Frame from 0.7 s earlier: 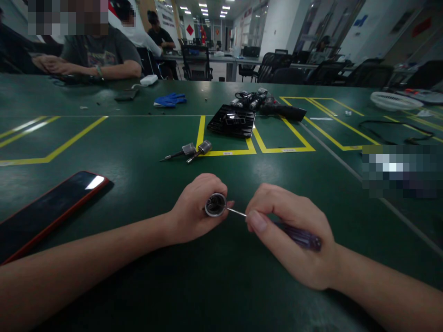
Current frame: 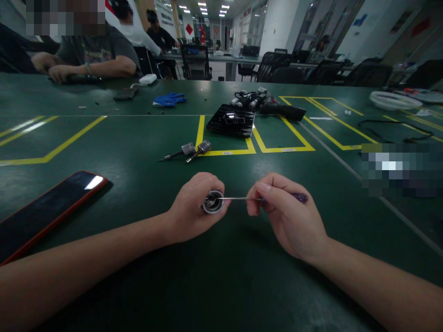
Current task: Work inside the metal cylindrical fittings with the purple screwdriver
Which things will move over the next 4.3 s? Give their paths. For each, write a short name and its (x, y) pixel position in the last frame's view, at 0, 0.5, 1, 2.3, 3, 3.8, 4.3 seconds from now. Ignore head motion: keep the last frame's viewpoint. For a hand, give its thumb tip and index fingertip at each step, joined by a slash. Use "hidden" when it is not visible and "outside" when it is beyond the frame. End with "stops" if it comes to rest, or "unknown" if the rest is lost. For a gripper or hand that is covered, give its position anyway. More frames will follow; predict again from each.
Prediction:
purple screwdriver: (267, 198) (278, 215) (275, 209) (281, 205) (273, 217) (269, 273) (283, 201)
right hand: (257, 186)/(257, 204) (244, 201)/(256, 225) (237, 201)/(258, 226) (244, 195)/(263, 224) (242, 208)/(258, 232) (238, 250)/(252, 265) (248, 193)/(265, 220)

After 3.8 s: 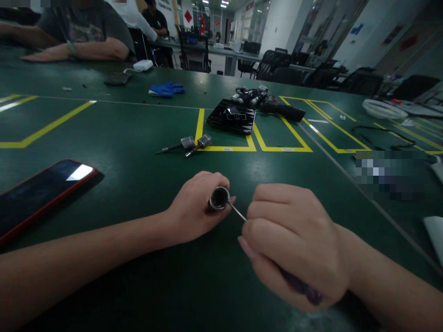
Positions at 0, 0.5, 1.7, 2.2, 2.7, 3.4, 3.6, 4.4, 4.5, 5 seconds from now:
purple screwdriver: (284, 272) (299, 198) (297, 219) (284, 226) (296, 222) (268, 199) (260, 198) (262, 196) (263, 195) (269, 218)
metal cylindrical fitting: (219, 198) (219, 199) (221, 201) (221, 200) (219, 202) (217, 197) (214, 191) (210, 185) stops
left hand: (230, 201)/(225, 197) (230, 200)/(225, 196) (230, 202)/(226, 199) (232, 203)/(228, 197) (231, 203)/(226, 199) (224, 195)/(222, 195) (223, 188)/(219, 189) (226, 185)/(218, 184) (227, 186)/(219, 184) (231, 190)/(222, 188)
right hand: (250, 248)/(263, 264) (261, 190)/(279, 218) (260, 212)/(281, 237) (250, 217)/(267, 238) (260, 218)/(276, 244) (254, 186)/(254, 205) (255, 185)/(253, 199) (261, 184)/(257, 199) (260, 188)/(255, 201) (247, 217)/(245, 226)

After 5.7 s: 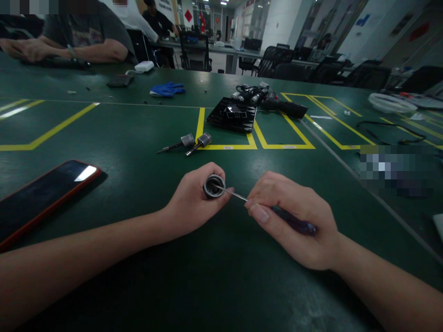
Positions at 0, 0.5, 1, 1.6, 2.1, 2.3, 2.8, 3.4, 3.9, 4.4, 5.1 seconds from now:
purple screwdriver: (276, 211) (281, 207) (283, 217) (284, 216) (284, 187) (267, 162) (273, 192) (282, 198) hidden (285, 200) hidden
metal cylindrical fitting: (215, 186) (215, 188) (219, 195) (218, 193) (220, 199) (220, 210) (223, 215) (224, 218) stops
left hand: (231, 191)/(224, 188) (232, 194)/(225, 189) (230, 197)/(225, 194) (230, 196)/(224, 193) (242, 207)/(235, 201) (244, 217)/(240, 208) (247, 223)/(238, 220) (252, 233)/(238, 224) (252, 235)/(242, 218) (253, 234)/(240, 222) (253, 233)/(243, 222)
right hand: (253, 213)/(256, 226) (259, 210)/(262, 225) (255, 213)/(265, 233) (255, 212)/(259, 230) (229, 193)/(257, 208) (218, 178)/(238, 204) (219, 211)/(244, 224) (222, 219)/(245, 239) unknown

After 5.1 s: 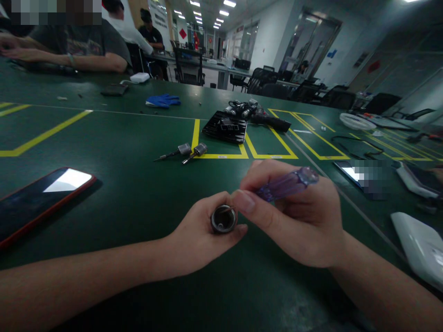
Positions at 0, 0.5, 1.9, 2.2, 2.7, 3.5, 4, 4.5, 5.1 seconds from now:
purple screwdriver: (273, 190) (283, 205) (297, 219) (297, 214) (296, 214) (284, 218) (287, 214) (274, 205) (307, 216)
left hand: (249, 229)/(239, 221) (248, 229)/(239, 220) (249, 229)/(236, 223) (248, 229)/(236, 223) (248, 228)/(237, 222) (234, 223)/(230, 221) (237, 218)/(230, 216) (242, 229)/(236, 220) (243, 229)/(235, 224)
right hand: (233, 204)/(246, 214) (248, 217)/(252, 229) (259, 221)/(261, 230) (262, 220)/(263, 226) (267, 221)/(271, 217) (259, 221)/(266, 219) (276, 209)/(277, 210) (250, 214)/(259, 217) (274, 219)/(285, 226)

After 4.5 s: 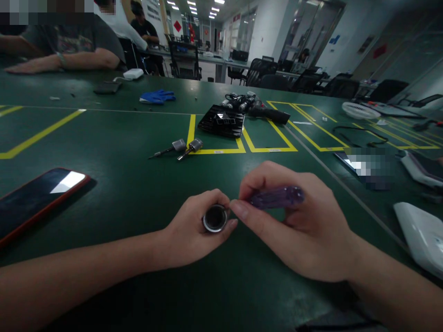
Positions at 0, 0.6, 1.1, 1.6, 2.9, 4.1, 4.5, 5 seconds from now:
purple screwdriver: (262, 200) (296, 211) (288, 228) (276, 213) (256, 245) (269, 232) (266, 225) (282, 190)
metal cylindrical fitting: (215, 219) (216, 222) (215, 226) (215, 223) (207, 207) (206, 212) (204, 200) (209, 215)
left hand: (235, 225)/(229, 216) (236, 225)/(228, 220) (233, 229)/(226, 225) (232, 221)/(226, 219) (221, 202)/(212, 204) (216, 204)/(214, 208) (216, 195)/(211, 197) (235, 225)/(225, 225)
right hand: (236, 210)/(245, 213) (262, 215)/(272, 223) (258, 232)/(266, 243) (248, 216)/(254, 221) (235, 237)/(232, 242) (243, 233)/(254, 240) (247, 221)/(257, 226) (260, 194)/(266, 193)

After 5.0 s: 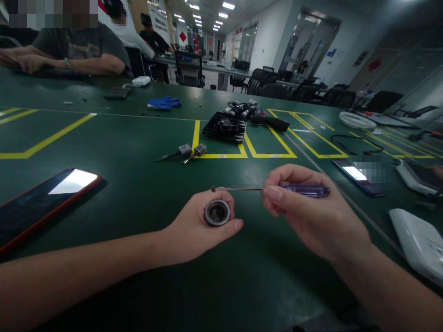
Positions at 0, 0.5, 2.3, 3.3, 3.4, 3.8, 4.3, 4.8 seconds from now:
purple screwdriver: (284, 189) (275, 164) (239, 182) (255, 180) (254, 180) (264, 184) (260, 209) (259, 194)
metal cylindrical fitting: (217, 213) (218, 217) (220, 224) (219, 222) (219, 221) (218, 222) (213, 216) (210, 208)
left hand: (240, 222)/(232, 223) (242, 232)/(231, 225) (243, 235)/(229, 234) (245, 237)/(236, 228) (245, 236)/(237, 227) (244, 234)/(232, 228) (232, 219)/(224, 217) (230, 209)/(223, 207)
right hand: (266, 192)/(270, 192) (261, 162)/(262, 177) (202, 193)/(221, 212) (221, 187)/(230, 201) (223, 185)/(231, 201) (237, 189)/(244, 208) (231, 214)/(230, 221) (237, 199)/(235, 202)

